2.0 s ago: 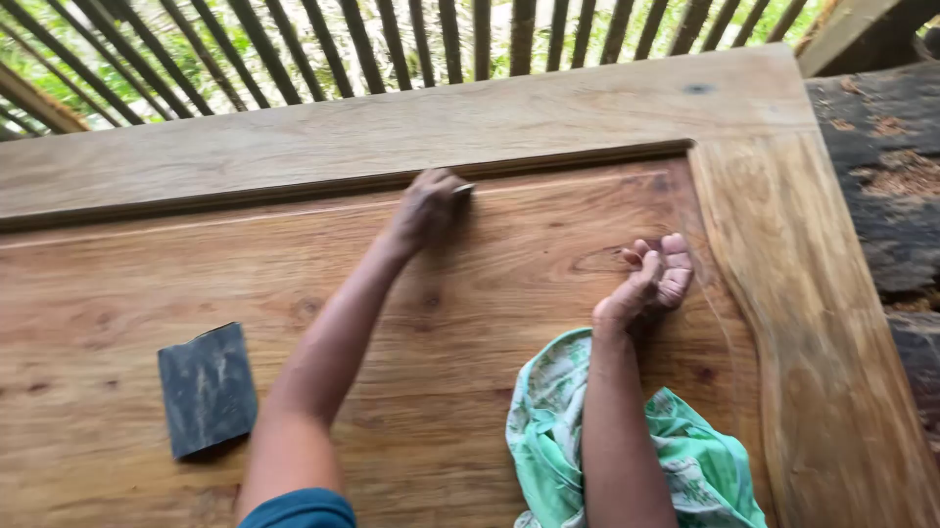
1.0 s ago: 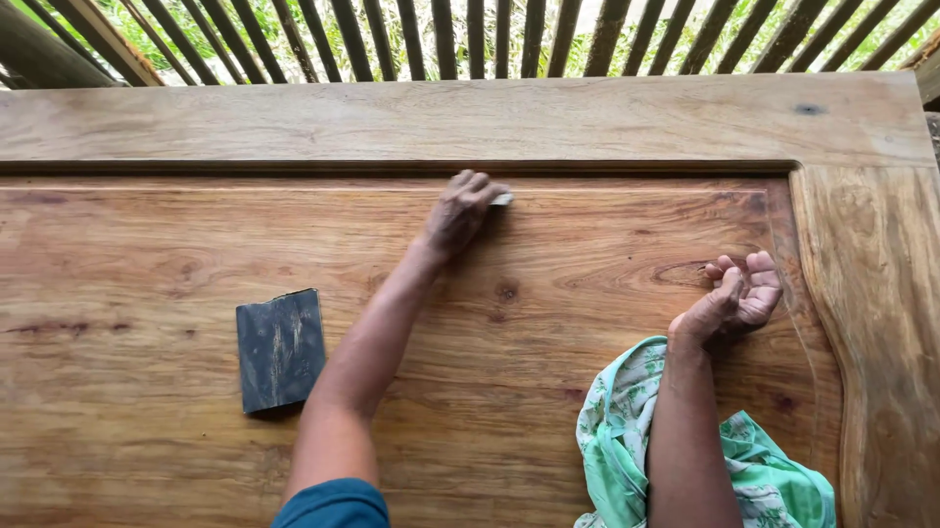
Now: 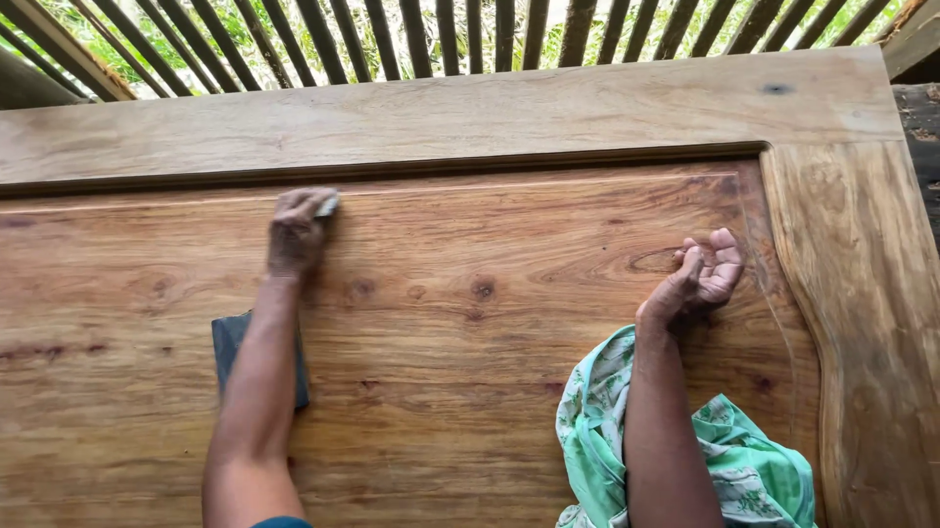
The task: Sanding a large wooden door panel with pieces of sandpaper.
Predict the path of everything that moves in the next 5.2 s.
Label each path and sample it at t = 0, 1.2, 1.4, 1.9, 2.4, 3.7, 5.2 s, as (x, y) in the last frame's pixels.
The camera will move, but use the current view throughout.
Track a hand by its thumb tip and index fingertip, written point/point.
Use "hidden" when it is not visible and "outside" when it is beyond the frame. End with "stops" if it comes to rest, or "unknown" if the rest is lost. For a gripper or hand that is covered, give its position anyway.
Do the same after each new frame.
small folded piece of sandpaper: (326, 207) (402, 189) (507, 192) (590, 190) (285, 199) (754, 176) (720, 200)
left hand: (324, 210)/(332, 195) (415, 194)/(413, 194) (505, 194)/(505, 193) (578, 191)/(577, 184) (294, 197)/(297, 189) (739, 177)/(740, 179) (709, 191)/(710, 185)
right hand: (696, 247)/(719, 236) (711, 254)/(743, 246) (718, 251)/(748, 244) (730, 263)/(759, 259) (716, 266)/(737, 251) (731, 270)/(757, 263) (713, 273)/(741, 260)

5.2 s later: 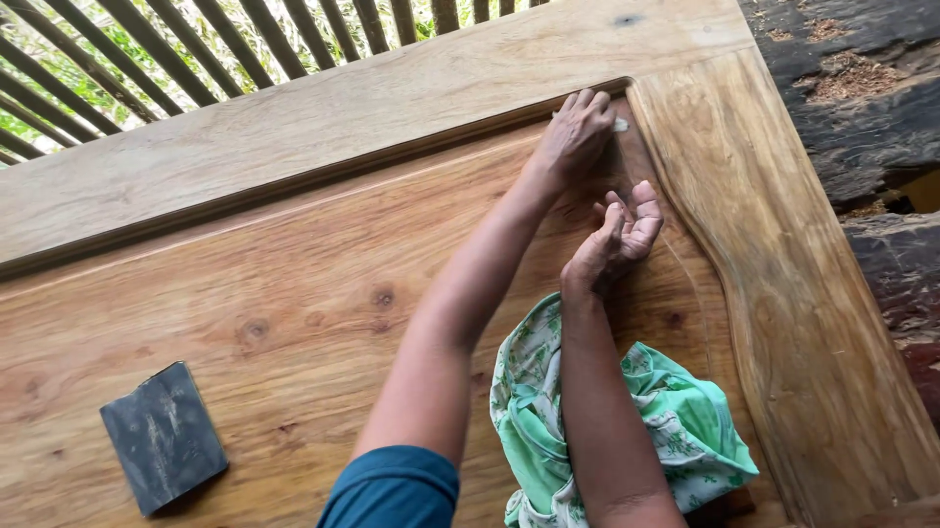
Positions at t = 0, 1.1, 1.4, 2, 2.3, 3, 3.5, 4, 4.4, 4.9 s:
small folded piece of sandpaper: (617, 126) (484, 198) (216, 261) (162, 241) (174, 233) (181, 235) (367, 170) (547, 105) (558, 93) (542, 98)
left hand: (603, 120)/(603, 113) (488, 204)/(486, 190) (231, 250)/(224, 242) (156, 238)/(151, 226) (170, 232)/(160, 220) (177, 241)/(170, 217) (367, 178)/(364, 158) (550, 116)/(553, 93) (560, 93)/(569, 80) (543, 99)/(561, 84)
right hand: (618, 208)/(641, 187) (616, 220)/(636, 201) (594, 204)/(607, 185) (403, 168)/(400, 148) (335, 195)/(328, 168) (509, 130)/(524, 108) (602, 116)/(606, 90) (649, 116)/(666, 91) (651, 116)/(668, 93) (656, 121)/(674, 97)

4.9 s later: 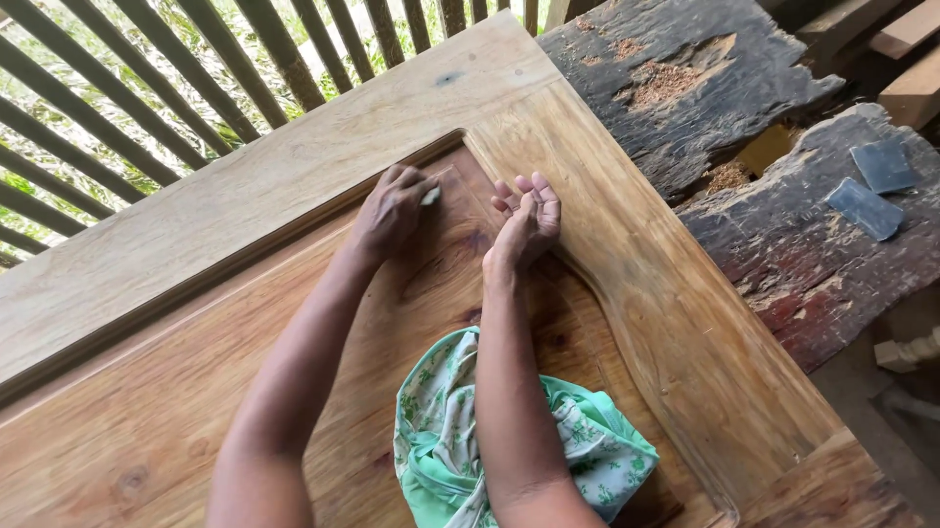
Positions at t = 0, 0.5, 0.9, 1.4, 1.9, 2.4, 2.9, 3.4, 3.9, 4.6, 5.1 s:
small folded piece of sandpaper: (429, 195) (426, 189) (430, 193) (440, 195) (448, 196) (437, 145) (425, 159) (452, 145) (446, 152) (422, 169) (439, 153)
left hand: (429, 196)/(442, 180) (428, 194)/(430, 183) (441, 201)/(434, 185) (446, 199)/(437, 188) (451, 205)/(444, 189) (447, 161)/(438, 164) (437, 168)/(429, 161) (453, 160)/(445, 156) (447, 163)/(442, 166) (430, 176)/(422, 181) (455, 164)/(445, 163)
right hand: (528, 195)/(537, 173) (524, 191)/(534, 171) (525, 193)/(537, 172) (525, 192)/(536, 170) (523, 193)/(532, 173) (523, 191)/(534, 170) (522, 189)/(532, 169) (519, 189)/(531, 169) (518, 189)/(529, 169) (518, 193)/(527, 174) (511, 188)/(518, 168)

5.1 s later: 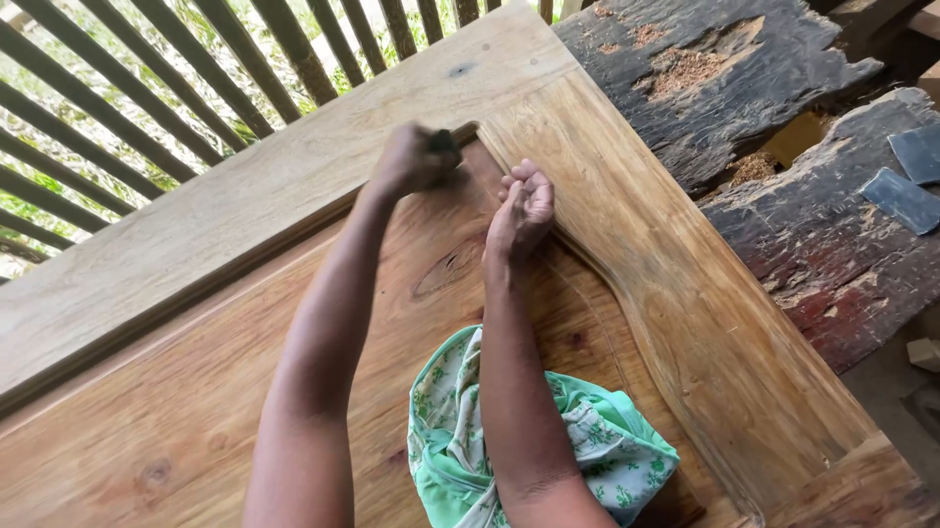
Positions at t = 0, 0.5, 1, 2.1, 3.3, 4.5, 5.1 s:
small folded piece of sandpaper: (441, 147) (315, 245) (297, 251) (391, 195) (394, 201) (401, 212) (409, 217)
left hand: (456, 158)/(447, 157) (307, 222)/(321, 221) (294, 228)/(305, 227) (404, 202)/(395, 189) (419, 209)/(405, 193) (382, 195)/(403, 186) (382, 190)/(419, 191)
right hand: (514, 180)/(520, 159) (443, 195)/(457, 167) (450, 196)/(443, 177) (478, 190)/(475, 173) (457, 192)/(453, 176) (492, 166)/(487, 156) (429, 194)/(435, 185)

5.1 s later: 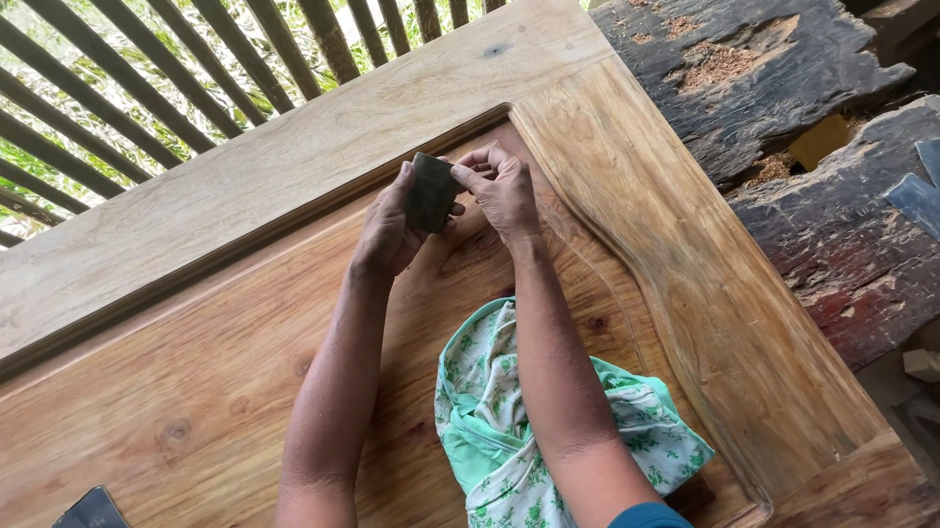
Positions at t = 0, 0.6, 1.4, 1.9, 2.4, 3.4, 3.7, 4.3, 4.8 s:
small folded piece of sandpaper: (429, 192) (444, 160) (454, 159) (458, 162) (482, 167) (500, 147) (485, 155) (496, 144) (497, 147)
left hand: (404, 163)/(440, 166) (451, 169)/(452, 162) (453, 163)/(459, 160) (453, 173)/(459, 164) (478, 178)/(481, 157) (506, 173)/(490, 147) (486, 175)/(479, 157) (496, 155)/(483, 138) (504, 166)/(489, 146)
right hand: (450, 169)/(456, 161) (535, 142)/(535, 136) (534, 147)/(534, 137) (542, 148)/(544, 138) (561, 146)/(564, 134) (554, 142)/(558, 130) (550, 142)/(552, 131) (536, 140)/(535, 129) (537, 143)/(539, 131)

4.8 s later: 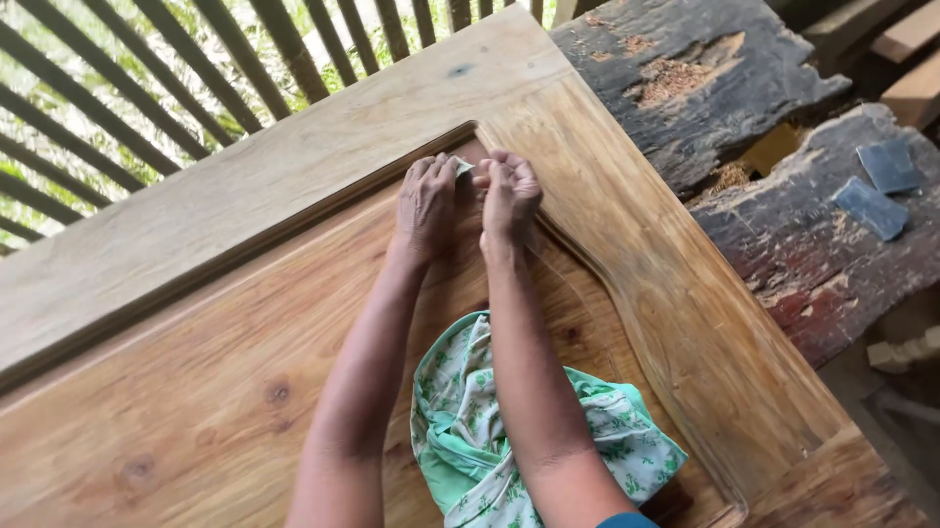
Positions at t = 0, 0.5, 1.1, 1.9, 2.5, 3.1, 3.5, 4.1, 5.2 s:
small folded piece of sandpaper: (460, 169) (146, 340) (93, 369) (30, 404) outside (308, 271) (138, 355) (479, 184) (486, 177)
left hand: (467, 187)/(453, 169) (136, 346)/(144, 330) (478, 196)/(466, 195) (18, 397)/(20, 418) outside (299, 277)/(295, 273) (132, 367)/(145, 343) (467, 187)/(466, 181) (472, 187)/(472, 183)
right hand: (494, 165)/(496, 154) (497, 173)/(497, 159) (492, 184)/(492, 175) (389, 225)/(391, 210) (393, 228)/(399, 205) (401, 228)/(408, 200) (477, 186)/(470, 175) (513, 182)/(508, 172) (519, 183)/(512, 175)

